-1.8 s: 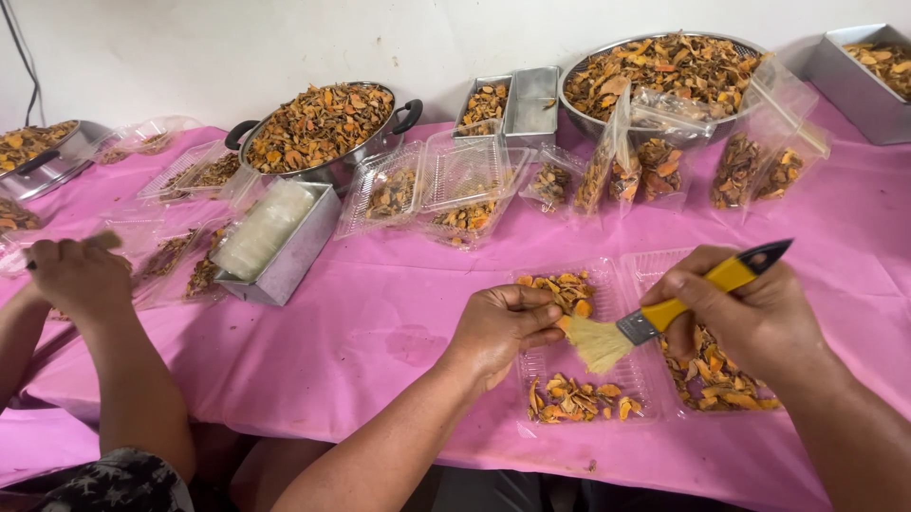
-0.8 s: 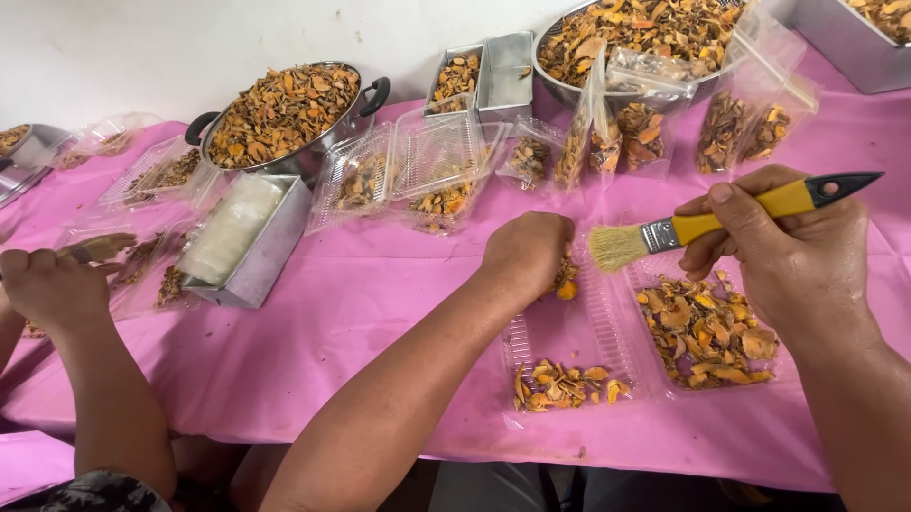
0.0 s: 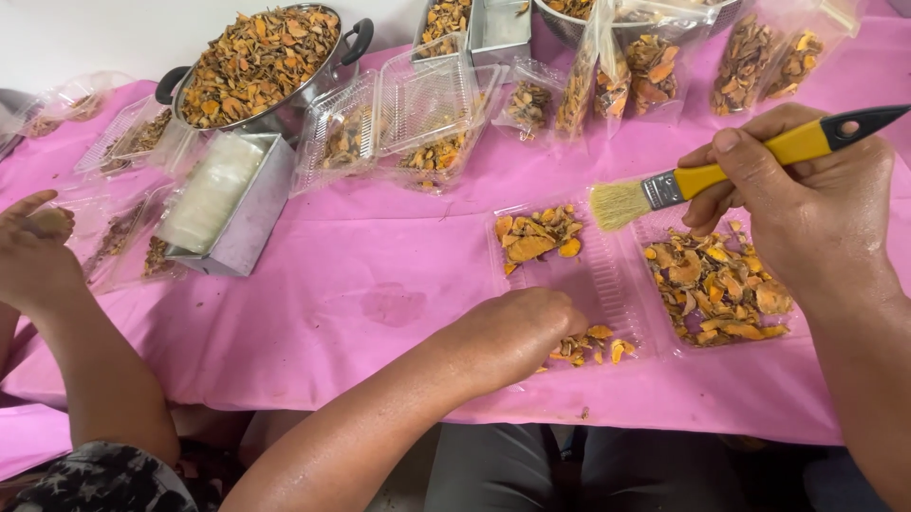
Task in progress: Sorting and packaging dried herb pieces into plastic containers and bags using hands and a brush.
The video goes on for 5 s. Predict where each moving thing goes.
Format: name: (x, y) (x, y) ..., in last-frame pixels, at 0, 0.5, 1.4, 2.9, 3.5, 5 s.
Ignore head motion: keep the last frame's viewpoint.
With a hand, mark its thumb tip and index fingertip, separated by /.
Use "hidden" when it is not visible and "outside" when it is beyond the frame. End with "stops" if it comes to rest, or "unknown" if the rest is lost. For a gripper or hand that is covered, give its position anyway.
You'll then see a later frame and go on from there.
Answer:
yellow-handled paintbrush: (740, 168) (747, 196) (687, 190) (697, 227) (712, 190) (725, 177)
pinch of dried orange herb slices: (572, 343) (557, 271) (556, 271) (538, 263) (550, 266) hidden
left hand: (530, 352)/(540, 345) (559, 270)/(557, 249) (545, 267)/(541, 252) (538, 259)/(527, 250) (542, 260)/(537, 249) (583, 298)/(564, 313)
right hand: (720, 133)/(720, 158) (744, 187)/(718, 194) (692, 165)/(676, 185) (696, 221)/(673, 218) (721, 176)/(692, 179) (699, 153)/(685, 173)

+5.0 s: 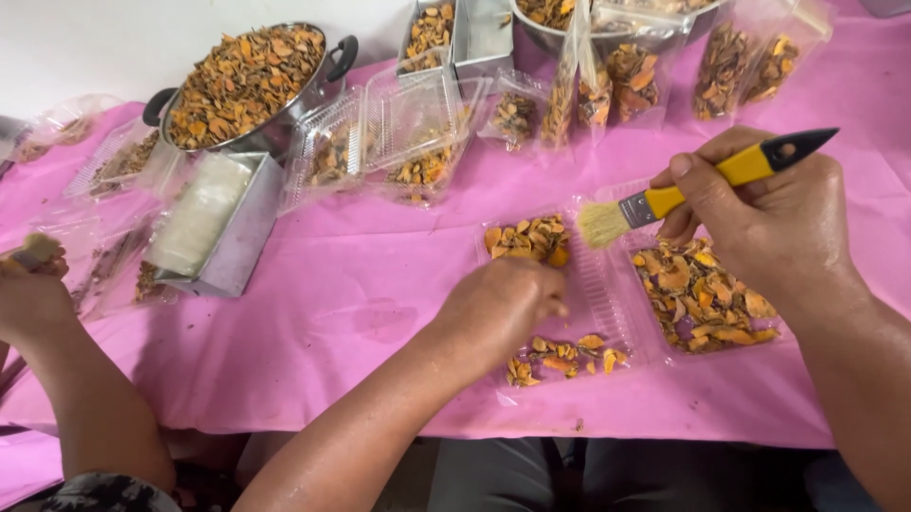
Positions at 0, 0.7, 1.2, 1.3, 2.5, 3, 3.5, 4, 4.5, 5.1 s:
yellow-handled paintbrush: (702, 183) (689, 195) (687, 199) (687, 197) (688, 196) (687, 195) (688, 201) (668, 234) (656, 214) (651, 230)
pinch of dried orange herb slices: hidden hidden hidden hidden (559, 360) (549, 362) (546, 319) (531, 290) (527, 268) (533, 274)
left hand: (570, 306)/(553, 322) (593, 367)/(600, 381) (553, 360)/(624, 369) (557, 360)/(614, 371) (535, 370)/(544, 384) (545, 367)/(567, 380) (556, 325)/(561, 317) (526, 277)/(535, 275) (515, 263)/(521, 256) (531, 271)/(537, 261)
right hand: (676, 160)/(664, 180) (655, 172)/(651, 193) (656, 173)/(651, 197) (655, 173)/(651, 195) (653, 173)/(652, 194) (655, 175)/(651, 197) (664, 181)/(650, 192) (649, 211)/(636, 228) (652, 208)/(632, 210) (638, 205)/(634, 232)

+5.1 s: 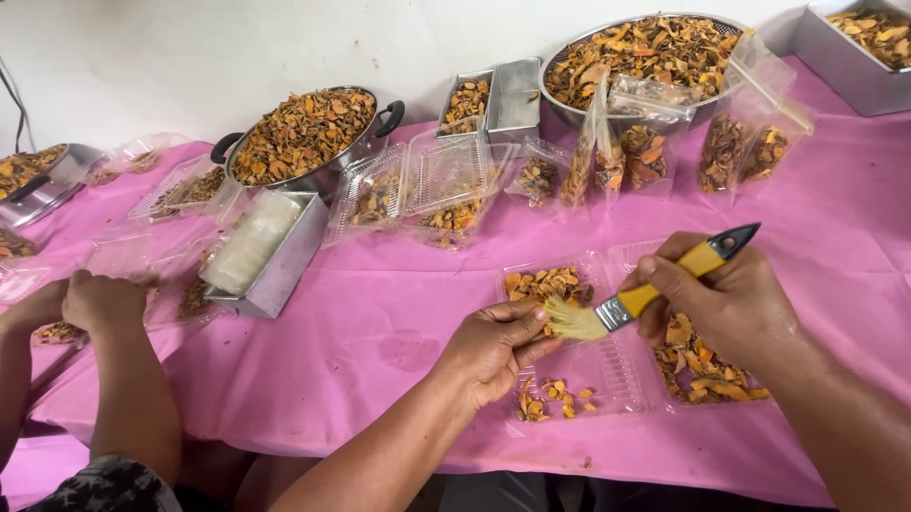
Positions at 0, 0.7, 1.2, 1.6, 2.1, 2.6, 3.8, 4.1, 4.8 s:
yellow-handled paintbrush: (655, 284) (705, 240) (703, 240) (685, 257) (594, 361) (611, 401) (654, 309) stops
pinch of dried orange herb slices: (547, 319) (550, 278) (555, 283) hidden hidden hidden hidden hidden hidden
left hand: (545, 316)/(551, 308) (552, 272)/(566, 274) (531, 299)/(550, 282) (556, 321)/(568, 338) (503, 456)/(497, 430) (536, 452)/(493, 386) (519, 419)/(544, 405) (524, 418)/(534, 433) (534, 397)/(579, 402)
right hand: (643, 262)/(640, 286) (692, 213)/(687, 234) (686, 216)/(675, 236) (663, 240)/(655, 255) (588, 385)/(558, 370) (618, 409)/(565, 401) (639, 324)/(618, 277) (637, 322)/(611, 282) (630, 317)/(613, 276)

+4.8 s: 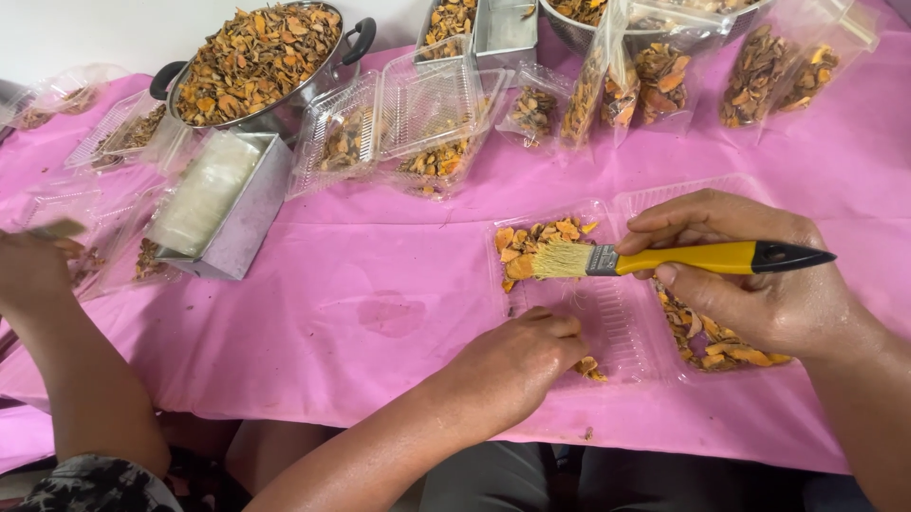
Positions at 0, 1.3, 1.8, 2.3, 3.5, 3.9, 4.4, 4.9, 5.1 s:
yellow-handled paintbrush: (679, 259) (684, 251) (706, 233) (702, 223) (740, 213) (729, 219) (684, 238) (725, 219) (691, 232)
pinch of dried orange herb slices: (584, 366) (572, 364) (566, 349) (550, 302) (555, 299) (553, 298) (529, 255) (546, 274) (548, 280)
left hand: (535, 357)/(583, 361) (547, 365)/(554, 377) (566, 353)/(581, 346) (552, 297)/(555, 282) (558, 303)/(561, 280) (559, 296)/(557, 279) (529, 263)/(521, 243) (548, 272)/(546, 251) (551, 286)/(547, 262)
right hand: (655, 273)/(636, 225) (662, 263)/(641, 222) (686, 239)/(665, 207) (720, 205)/(676, 211) (755, 196)/(727, 196) (736, 206)/(707, 202) (689, 221)/(669, 226) (726, 197)/(716, 202) (697, 206)/(684, 224)

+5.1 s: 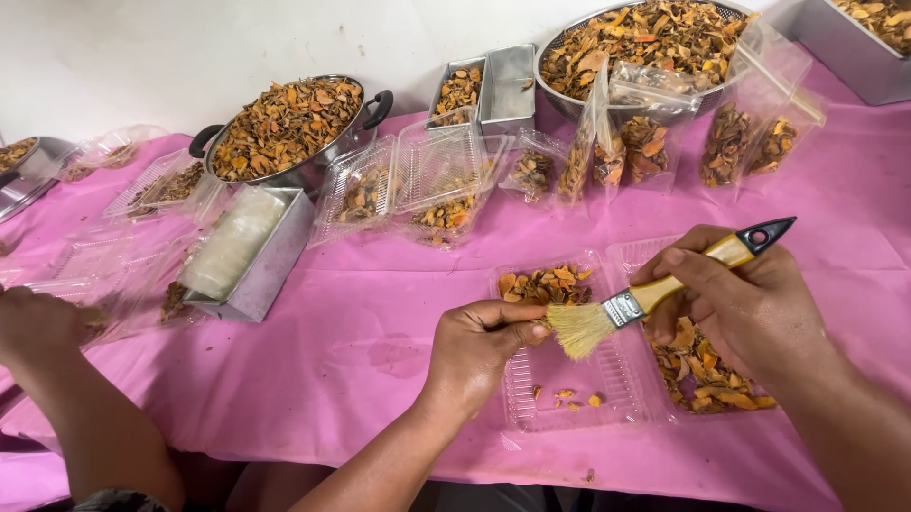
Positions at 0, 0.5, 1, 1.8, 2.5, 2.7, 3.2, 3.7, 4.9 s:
yellow-handled paintbrush: (669, 282) (675, 278) (731, 263) (739, 211) (733, 216) (719, 220) (705, 231) stops
pinch of dried orange herb slices: (544, 324) (542, 329) (548, 282) (568, 274) hidden hidden hidden hidden hidden
left hand: (547, 330)/(543, 307) (548, 333)/(544, 318) (545, 285)/(547, 275) (555, 289)/(565, 277) (510, 293)/(522, 299) (537, 325)/(548, 332) (515, 407)/(523, 419) (527, 397)/(591, 396) (532, 407)/(578, 411)
right hand: (672, 259)/(663, 274) (673, 253)/(674, 274) (817, 252)/(761, 270) (770, 195)/(748, 200) (765, 196)/(746, 208) (753, 199)/(737, 212) (729, 212)/(706, 222) stops

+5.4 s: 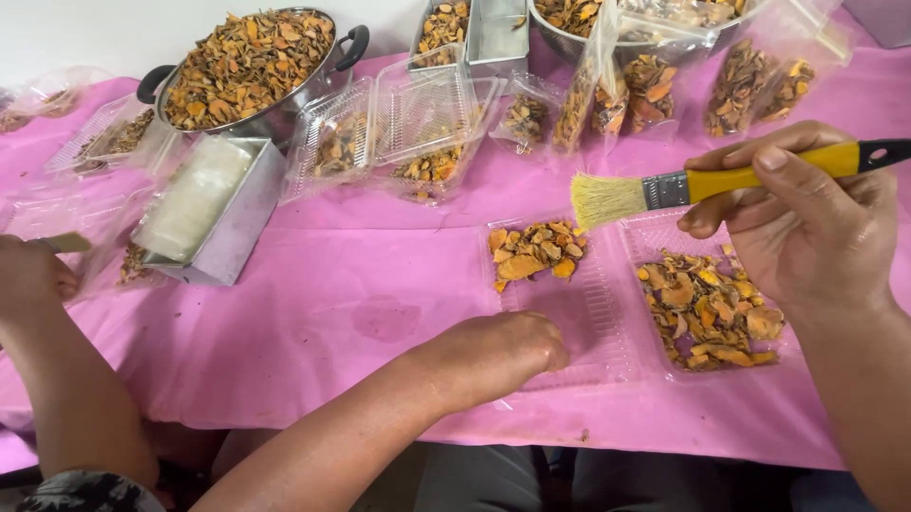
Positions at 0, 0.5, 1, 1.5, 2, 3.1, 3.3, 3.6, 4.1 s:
yellow-handled paintbrush: (740, 176) (741, 179) (743, 178) (747, 176) (684, 225) (759, 172) (749, 176) (730, 186) (538, 361)
pinch of small dried herb bits: hidden hidden hidden (543, 343) (530, 291) hidden hidden hidden hidden
left hand: (509, 377)/(517, 372) (513, 366)/(532, 385) (500, 362)/(526, 380) (520, 343)/(513, 360) (533, 279)/(533, 266) (551, 214)/(545, 204) (503, 216)/(524, 180) (495, 224)/(507, 186) (492, 255)/(478, 271)
right hand: (758, 163)/(740, 168) (762, 160)/(734, 168) (766, 161)/(739, 166) (772, 158)/(748, 168) (702, 213)/(675, 221) (768, 142)/(748, 153) (753, 168)/(730, 177) (736, 194)/(710, 183) (486, 420)/(517, 385)

